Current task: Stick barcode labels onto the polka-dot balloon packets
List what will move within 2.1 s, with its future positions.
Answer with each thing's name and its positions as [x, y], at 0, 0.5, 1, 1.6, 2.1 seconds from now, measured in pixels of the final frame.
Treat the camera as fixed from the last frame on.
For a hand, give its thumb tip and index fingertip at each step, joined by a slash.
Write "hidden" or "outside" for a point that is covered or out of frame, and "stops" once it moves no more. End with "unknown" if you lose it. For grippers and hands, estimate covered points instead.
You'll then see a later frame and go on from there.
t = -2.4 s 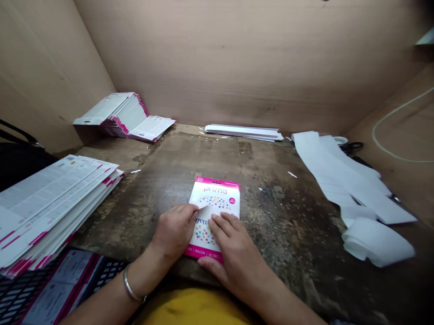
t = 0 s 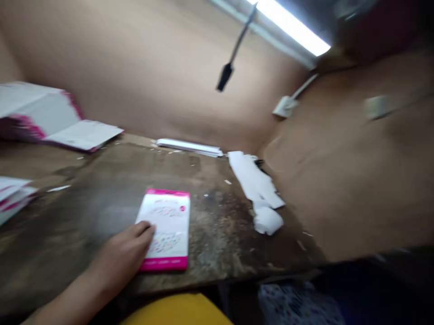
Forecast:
white barcode label: hidden [157, 209] [158, 222] [156, 225] [157, 226]

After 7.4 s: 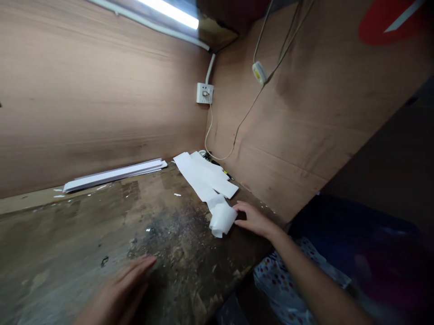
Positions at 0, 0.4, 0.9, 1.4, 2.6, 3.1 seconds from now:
long curled strip of barcode labels: [222, 217] [228, 199] [230, 199] [220, 214] [212, 208] [213, 208]
right hand: [237, 220]/[232, 211] [255, 192]/[254, 192] [240, 168]/[239, 171] [225, 200]/[223, 197] [221, 218]/[218, 218] [221, 218]/[218, 221]

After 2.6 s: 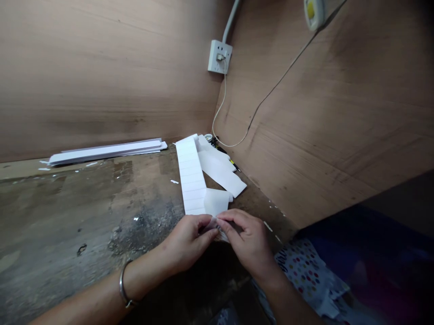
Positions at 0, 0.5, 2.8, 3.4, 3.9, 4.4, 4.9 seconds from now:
long curled strip of barcode labels: [212, 206] [212, 206] [243, 212] [226, 219] [214, 216] [210, 214] [208, 212]
right hand: [221, 220]/[217, 220] [220, 221]/[217, 223] [287, 229]/[297, 204] [243, 219]/[256, 200] [222, 234]/[216, 218] [212, 239]/[208, 223] [215, 230]/[209, 229]

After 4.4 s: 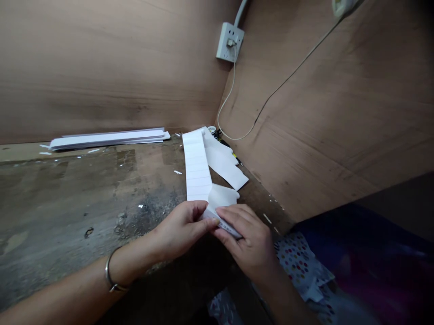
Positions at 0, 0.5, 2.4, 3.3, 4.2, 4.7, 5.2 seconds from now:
long curled strip of barcode labels: [217, 203] [215, 201] hidden [227, 198] [224, 206] hidden hidden
white barcode label: hidden [217, 223] outside outside stops
white barcode label: hidden hidden hidden hidden [322, 183] outside outside
right hand: [218, 227]/[216, 211] [222, 219]/[216, 217] outside [233, 207]/[236, 194] [335, 191]/[327, 185] outside/[431, 159] [281, 224]/[290, 199]

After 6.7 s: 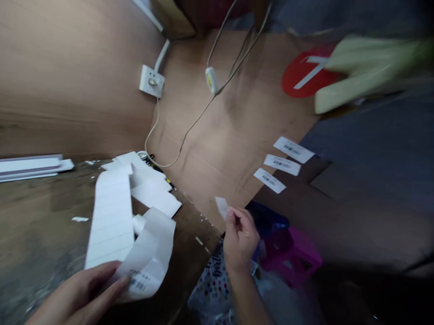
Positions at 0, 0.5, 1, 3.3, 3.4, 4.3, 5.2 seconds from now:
long curled strip of barcode labels: [148, 253] [152, 251] [156, 249] [144, 252] [150, 246] [130, 243] [135, 246]
white barcode label: [222, 208] [253, 189] [258, 194] stops
white barcode label: hidden hidden hidden hidden hidden [127, 280] [217, 233]
right hand: [233, 213]/[228, 209] [257, 196]/[251, 192] [177, 258]/[190, 230] [188, 252]/[195, 228] [171, 256]/[184, 232] [130, 271]/[121, 271] [217, 238]/[212, 235]

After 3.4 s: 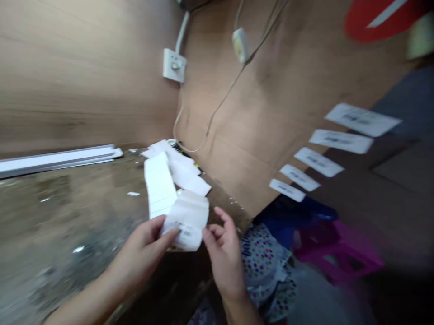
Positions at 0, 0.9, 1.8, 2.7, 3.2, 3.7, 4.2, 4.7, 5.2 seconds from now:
long curled strip of barcode labels: [184, 219] [168, 215] [172, 219] [170, 219] [167, 206] [167, 216] [172, 219] [172, 220] [167, 216]
white barcode label: hidden [169, 244] [243, 216] [245, 220] stops
white barcode label: hidden hidden hidden hidden [159, 238] [260, 202] [239, 225] [236, 222] [240, 228]
left hand: [184, 228]/[187, 224] [165, 242]/[169, 251] [164, 247]/[166, 248] [167, 236]/[173, 237] [167, 237]/[171, 247] [160, 235]/[165, 240] [165, 238]/[172, 239] [165, 237]/[170, 241] [164, 246]/[166, 249]
right hand: [202, 230]/[213, 211] [170, 237]/[163, 236] [243, 221]/[238, 218] [179, 229]/[180, 214] [173, 236]/[166, 232] [256, 211]/[259, 203] [242, 232]/[237, 226] [235, 231]/[234, 225] [179, 218]/[177, 212]

